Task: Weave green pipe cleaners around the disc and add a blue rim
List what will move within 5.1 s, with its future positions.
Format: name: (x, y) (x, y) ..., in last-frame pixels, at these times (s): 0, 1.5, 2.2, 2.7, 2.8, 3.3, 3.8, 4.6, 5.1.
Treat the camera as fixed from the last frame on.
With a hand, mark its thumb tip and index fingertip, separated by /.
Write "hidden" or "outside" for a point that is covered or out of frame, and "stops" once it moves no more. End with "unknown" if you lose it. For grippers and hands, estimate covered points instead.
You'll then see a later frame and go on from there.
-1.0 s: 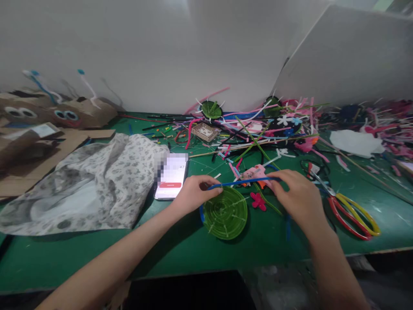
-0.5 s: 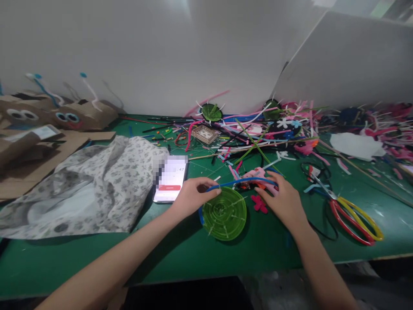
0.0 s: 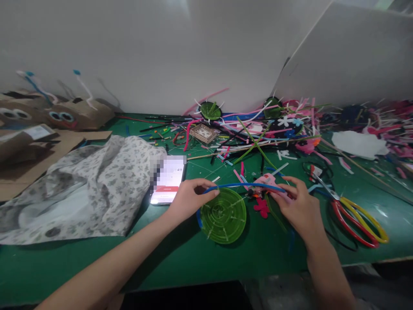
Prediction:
right hand: (274, 192)/(284, 178) (273, 194)/(283, 180) (267, 197)/(277, 184) (268, 195)/(280, 185) (269, 195)/(280, 185) (268, 195)/(281, 185) (273, 195)/(287, 186) (277, 191)/(288, 180) (253, 192)/(248, 189)

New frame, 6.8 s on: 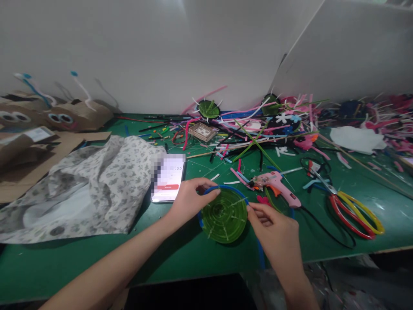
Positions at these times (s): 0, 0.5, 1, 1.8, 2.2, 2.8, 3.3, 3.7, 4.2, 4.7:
blue pipe cleaner: (241, 194) (242, 196) (217, 188) (221, 182) stops
left hand: (218, 191)/(217, 189) (219, 192)/(217, 191) (219, 201)/(219, 190) (217, 189)/(215, 192) (217, 189)/(214, 193) (218, 189)/(213, 192) (217, 188)/(212, 194) stops
right hand: (249, 208)/(247, 207) (244, 211)/(246, 206) (234, 188)/(225, 186) (232, 194)/(229, 182) (234, 193)/(230, 182) (247, 192)/(247, 196) (245, 195)/(244, 201) (244, 196)/(243, 202) (244, 200)/(240, 203) (242, 199)/(241, 202)

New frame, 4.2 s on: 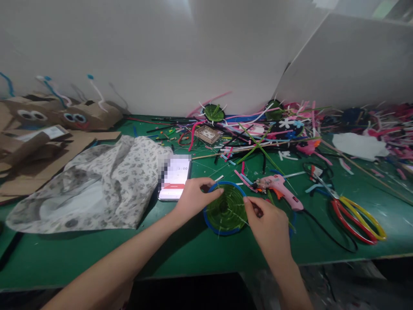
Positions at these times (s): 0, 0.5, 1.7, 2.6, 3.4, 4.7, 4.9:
pink hot glue gun: (276, 184) (276, 184) (276, 184) (275, 183) (263, 178) stops
right hand: (248, 200)/(244, 203) (246, 199)/(244, 202) (231, 205)/(229, 209) (273, 189)/(284, 181) (267, 188)/(270, 178) stops

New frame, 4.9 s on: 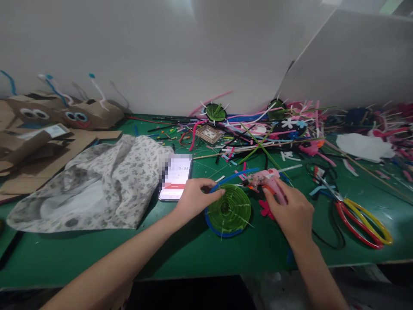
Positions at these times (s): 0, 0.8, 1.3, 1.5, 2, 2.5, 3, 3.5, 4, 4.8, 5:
blue pipe cleaner: (230, 177) (230, 177) (231, 176) (230, 178) (230, 181) (230, 183) (229, 183) (230, 183) (230, 183) (231, 186) (234, 186)
pink hot glue gun: (267, 178) (262, 206) (282, 199) (281, 189) (284, 189) stops
left hand: (224, 190)/(217, 195) (223, 190)/(216, 196) (223, 191)/(217, 197) (223, 190)/(217, 195) (222, 191)/(218, 196) (224, 190)/(218, 196) (223, 190)/(217, 196) (224, 190)/(217, 196) (223, 190)/(216, 196) (212, 195)/(214, 188) (189, 213)/(196, 200)
right hand: (268, 189)/(275, 179) (270, 220)/(273, 205) (285, 212)/(295, 201) (282, 192)/(288, 185) (249, 183)/(245, 181) (252, 192)/(244, 189) (251, 194)/(243, 192) (249, 196)/(243, 190) (243, 202)/(242, 189) (251, 203)/(245, 191) (254, 206)/(250, 195)

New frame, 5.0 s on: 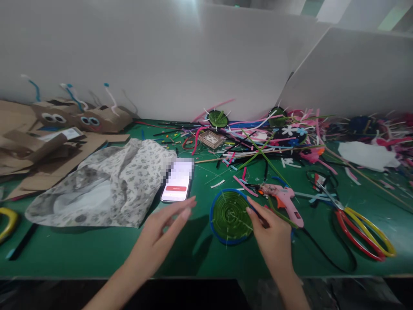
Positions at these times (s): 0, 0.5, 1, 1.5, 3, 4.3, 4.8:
blue pipe cleaner: (232, 190) (229, 192) (230, 195) (232, 196) (213, 202) (210, 215) (211, 218)
left hand: (189, 213)/(196, 201) (204, 226)/(205, 233) (206, 233)/(209, 238) (210, 227)/(203, 226) (225, 190)/(221, 199) (226, 196)/(223, 197) (227, 198)/(224, 199)
right hand: (252, 210)/(248, 199) (250, 215)/(246, 202) (248, 212)/(248, 200) (251, 214)/(248, 209) (236, 191)/(227, 191) (235, 194)/(226, 189) (232, 194)/(227, 190)

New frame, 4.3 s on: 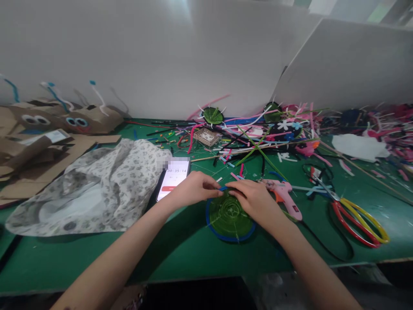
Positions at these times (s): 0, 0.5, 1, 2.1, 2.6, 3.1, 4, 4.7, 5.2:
pink hot glue gun: (282, 190) (282, 190) (280, 190) (260, 173) (257, 175) (261, 175) (263, 177) (266, 184) (266, 184)
right hand: (233, 191)/(224, 186) (230, 191)/(225, 187) (277, 199)/(292, 191) (270, 185)/(270, 171) (270, 185)/(267, 171) (275, 187)/(272, 173) (276, 189)/(275, 176) (245, 199)/(244, 197) (248, 197)/(245, 194)

